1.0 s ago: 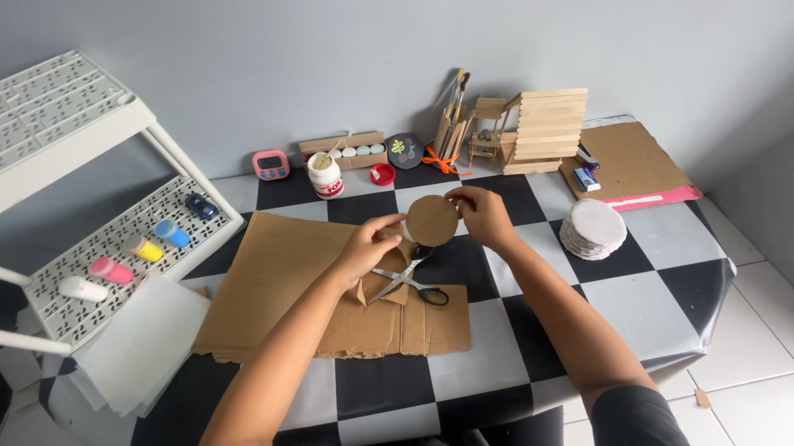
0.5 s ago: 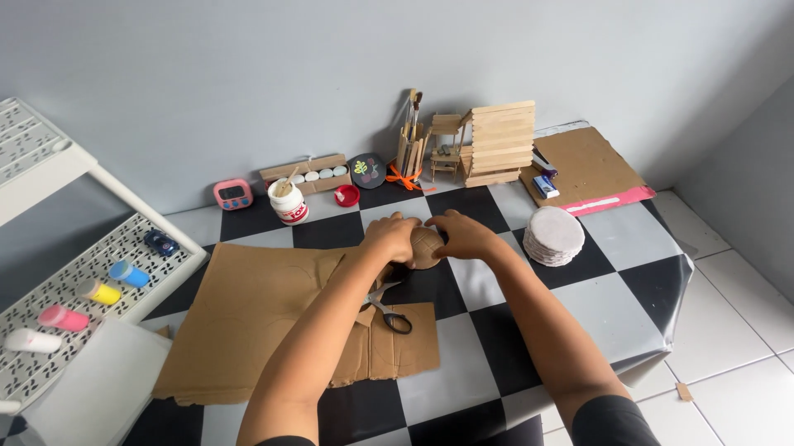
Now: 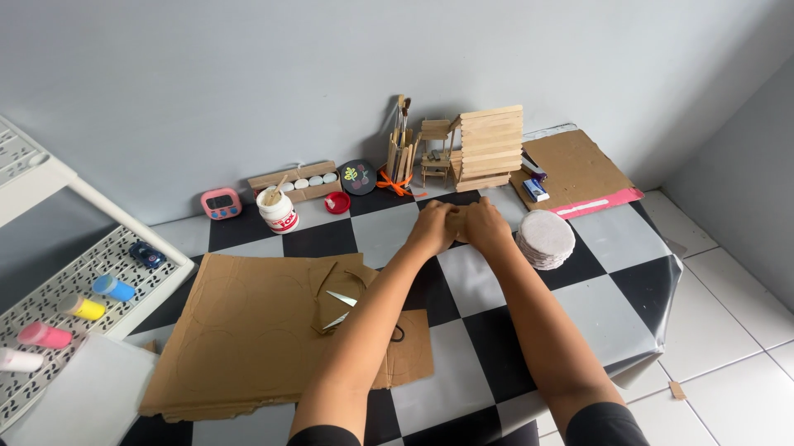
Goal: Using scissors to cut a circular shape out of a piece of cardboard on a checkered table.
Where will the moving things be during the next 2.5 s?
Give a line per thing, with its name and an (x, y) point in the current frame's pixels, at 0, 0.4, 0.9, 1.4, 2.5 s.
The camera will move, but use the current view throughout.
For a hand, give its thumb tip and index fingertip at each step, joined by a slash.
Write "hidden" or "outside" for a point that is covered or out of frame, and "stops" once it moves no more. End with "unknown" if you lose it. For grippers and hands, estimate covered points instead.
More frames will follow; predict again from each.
round cardboard cutout: (457, 223) (475, 225) stops
black-handled scissors: (361, 311) (361, 311) (361, 311) (353, 297) (404, 251)
curved cardboard scrap: (323, 292) (315, 297) (305, 302) (288, 275) hidden
left hand: (454, 233)/(456, 211) (402, 250)/(404, 232) (314, 317)/(321, 284) (297, 308)/(304, 278) (270, 289)/(273, 286)
right hand: (476, 228)/(476, 216) (413, 254)/(410, 233) (399, 288)/(372, 261) (373, 299)/(358, 283) outside

